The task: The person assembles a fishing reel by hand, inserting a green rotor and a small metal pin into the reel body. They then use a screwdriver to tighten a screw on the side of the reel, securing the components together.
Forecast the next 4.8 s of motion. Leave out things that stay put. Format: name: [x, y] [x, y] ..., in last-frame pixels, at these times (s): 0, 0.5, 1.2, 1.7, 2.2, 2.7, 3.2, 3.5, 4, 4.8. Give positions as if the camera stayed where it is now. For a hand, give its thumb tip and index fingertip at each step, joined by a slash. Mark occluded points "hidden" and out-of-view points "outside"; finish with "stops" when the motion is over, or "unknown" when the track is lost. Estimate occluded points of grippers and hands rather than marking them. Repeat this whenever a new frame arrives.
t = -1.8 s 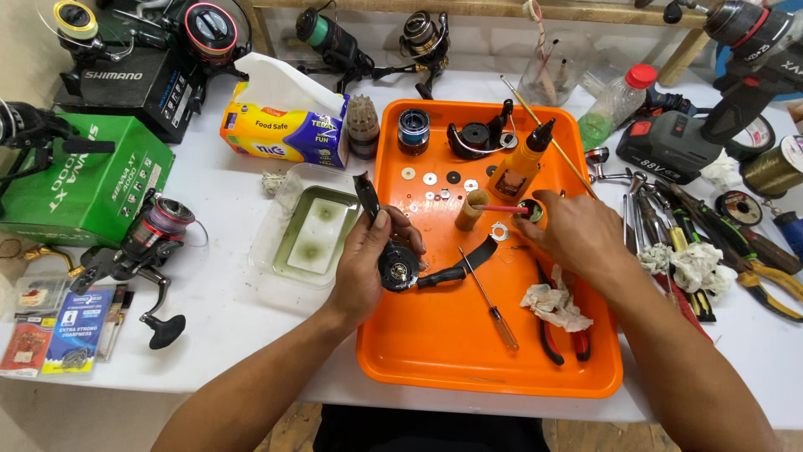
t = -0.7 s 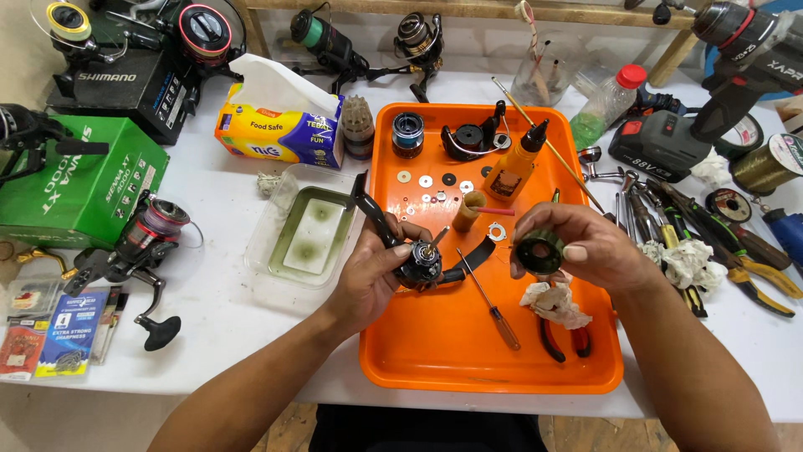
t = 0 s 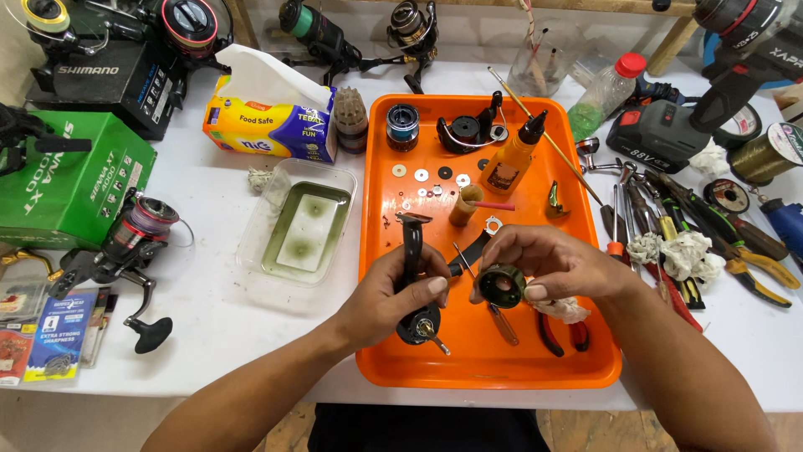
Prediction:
black fishing reel body: [417, 311] [419, 294] [423, 271] [426, 273] [422, 272] [408, 282] [409, 302] [421, 299] [409, 306] [401, 279]
green metallic rotor: [501, 285] [513, 288] [510, 259] [500, 282] [499, 276] [527, 269] [503, 284] [476, 286] [450, 270] [474, 269]
left hand: [441, 283]/[445, 272] [430, 262]/[440, 251] [418, 275]/[421, 234] [423, 280]/[426, 236] [418, 273]/[421, 234] [408, 262]/[422, 234] [427, 273]/[435, 253] [457, 307]/[454, 268] [433, 276]/[455, 259] [409, 246]/[429, 231]
right hand: [532, 296]/[478, 264] [541, 304]/[492, 264] [516, 289]/[499, 232] [484, 303]/[487, 254] [493, 289]/[491, 249] [563, 260]/[503, 252] [521, 258]/[482, 272] [487, 259]/[455, 284] [467, 301]/[474, 252] [473, 278]/[471, 244]

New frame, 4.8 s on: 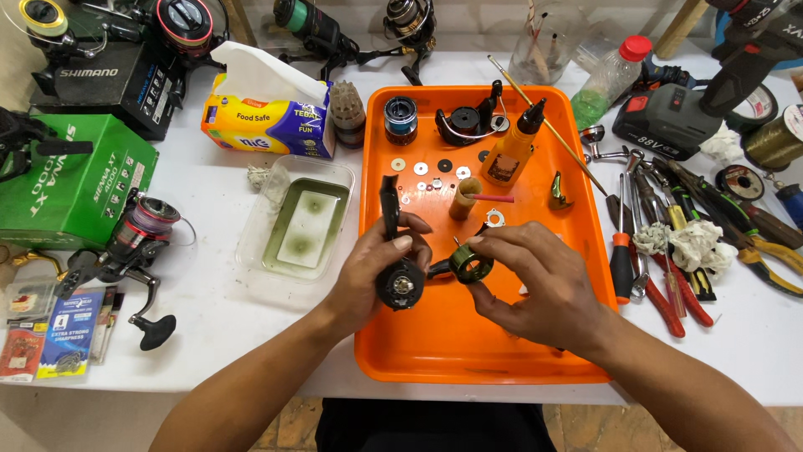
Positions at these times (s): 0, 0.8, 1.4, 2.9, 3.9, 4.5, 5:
black fishing reel body: [399, 275] [396, 278] [417, 303] [430, 276] [425, 274] stops
green metallic rotor: [470, 264] [472, 272] [460, 277] [473, 263] [459, 283] [459, 283] [460, 274]
left hand: [405, 241]/[427, 225] [411, 242]/[430, 232] [445, 275]/[454, 276] [419, 288]/[439, 228] [444, 311]/[444, 227] [450, 310]/[444, 223] [452, 310]/[441, 225]
right hand: [470, 272]/[467, 238] [457, 288]/[477, 248] [443, 292]/[459, 253] [471, 293]/[459, 232] [456, 314]/[446, 253] [464, 297]/[448, 257] [465, 295]/[457, 244]

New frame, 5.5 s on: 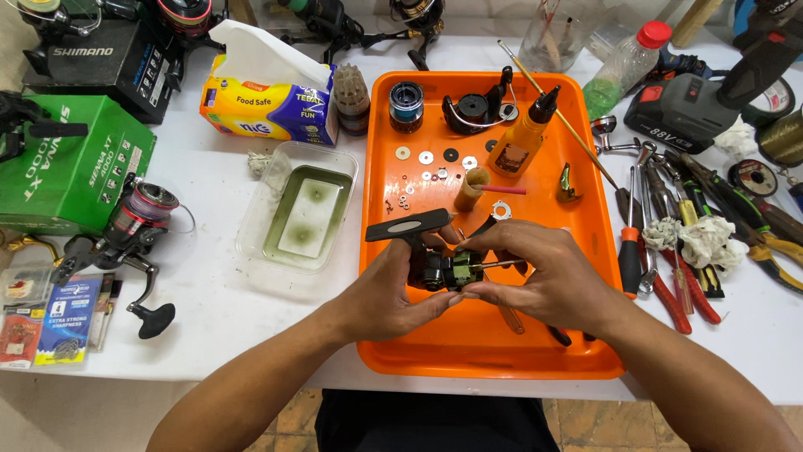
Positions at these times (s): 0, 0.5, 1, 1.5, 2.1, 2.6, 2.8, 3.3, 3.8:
green metallic rotor: [465, 267] [463, 267] [465, 269] [464, 273] [464, 290] [460, 293] [462, 289] [461, 289] [461, 276]
left hand: [461, 302]/[457, 231] [452, 291]/[443, 203] [454, 301]/[450, 225] [464, 299]/[455, 241] [450, 308]/[446, 212] [449, 309]/[452, 209] [451, 305]/[452, 204] [450, 303]/[454, 208] [445, 277]/[448, 204]
right hand: [463, 286]/[462, 240] [464, 293]/[455, 236] [461, 295]/[468, 244] [462, 296]/[478, 263] [465, 309]/[453, 267] [460, 311]/[449, 269] [465, 306]/[446, 266] [466, 300]/[437, 266] [463, 297]/[453, 254]

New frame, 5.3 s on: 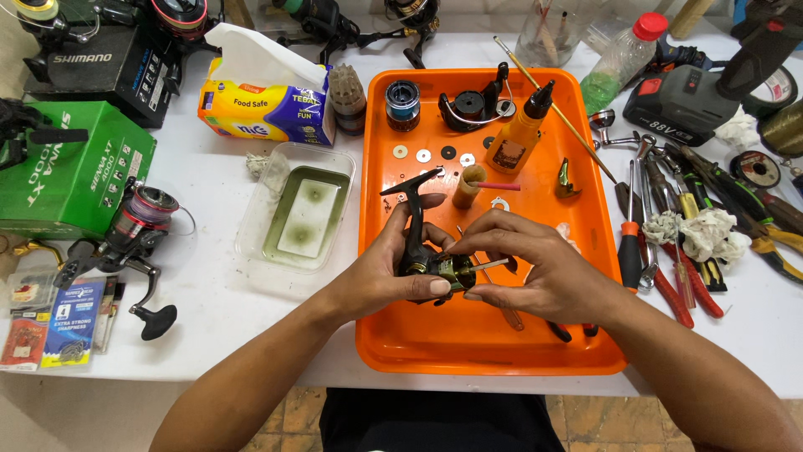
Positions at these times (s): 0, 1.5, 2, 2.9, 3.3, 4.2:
black fishing reel body: [422, 266] [421, 269] [419, 277] [439, 273] [427, 255] [443, 280]
green metallic rotor: [458, 272] [455, 280] [453, 301] [470, 272] [451, 227] [460, 245]
left hand: [443, 290]/[441, 203] [448, 294]/[448, 202] [452, 322]/[457, 206] [442, 276]/[436, 234] [420, 248]/[411, 210] [471, 329]/[450, 217]
right hand: [465, 290]/[450, 250] [458, 295]/[447, 260] [446, 321]/[436, 278] [468, 292]/[453, 238] [462, 288]/[490, 211] [453, 304]/[473, 222]

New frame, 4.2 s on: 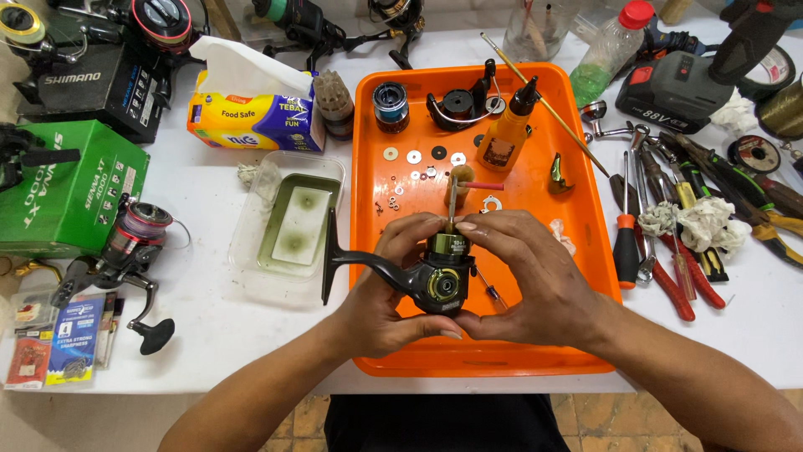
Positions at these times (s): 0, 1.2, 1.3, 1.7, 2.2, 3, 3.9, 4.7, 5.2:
black fishing reel body: [433, 284] [419, 283] [418, 284] [420, 300] [414, 312] [417, 272] [427, 265] [385, 231] [396, 236]
green metallic rotor: [448, 247] [447, 260] [446, 261] [455, 279] [460, 284] [459, 273] [455, 288] [393, 244] [407, 253]
left hand: [463, 331]/[437, 220] [440, 300]/[432, 243] [440, 301]/[435, 254] [451, 319]/[448, 270] [454, 316]/[455, 283] [429, 302]/[431, 236] [454, 335]/[441, 197] [369, 256]/[396, 190] [391, 269]/[403, 179]
right hand: [445, 306]/[458, 224] [466, 271]/[458, 244] [471, 269]/[455, 245] [475, 264]/[456, 257] [463, 282]/[469, 268] [460, 295]/[455, 244] [454, 311]/[451, 267] [527, 173]/[505, 167] [496, 209]/[502, 189]

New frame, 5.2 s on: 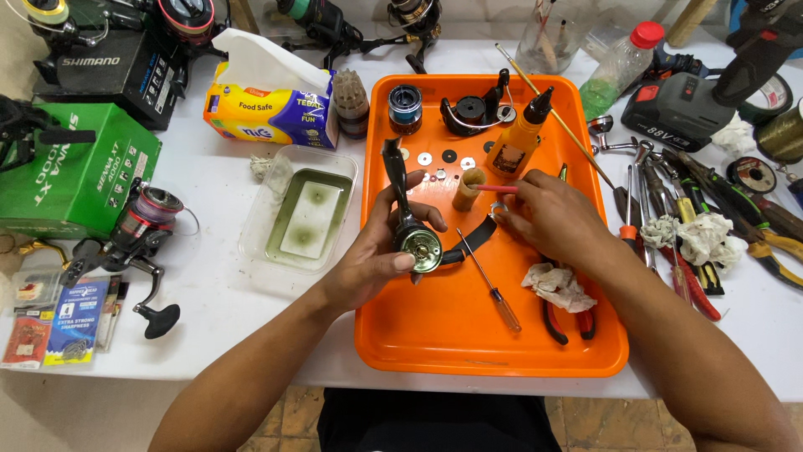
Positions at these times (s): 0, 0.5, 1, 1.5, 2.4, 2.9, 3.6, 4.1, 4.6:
black fishing reel body: [410, 232] [414, 244] [419, 250] [419, 250] [423, 247] [413, 237] [415, 252] [441, 277] [513, 313]
green metallic rotor: [420, 250] [425, 265] [431, 276] [432, 273] [438, 271] [418, 258] [418, 275] [443, 305] [523, 335]
silver toothed ring washer: [498, 212] [498, 212] [505, 215] [507, 211] [450, 323] [482, 258] hidden hidden hidden
left hand: [406, 263]/[419, 178] [415, 283]/[429, 186] [420, 296]/[437, 190] [421, 292]/[437, 191] [426, 286]/[440, 193] [406, 264]/[437, 198] [404, 280]/[447, 210] [433, 311]/[475, 249] [520, 329]/[536, 305]
right hand: [503, 214]/[510, 195] [505, 217]/[509, 198] [509, 213]/[508, 196] [517, 207]/[508, 199] [470, 285]/[463, 283] [498, 235]/[481, 237] [534, 253]/[518, 243] [593, 281]/[583, 274] [549, 291]/[542, 281]

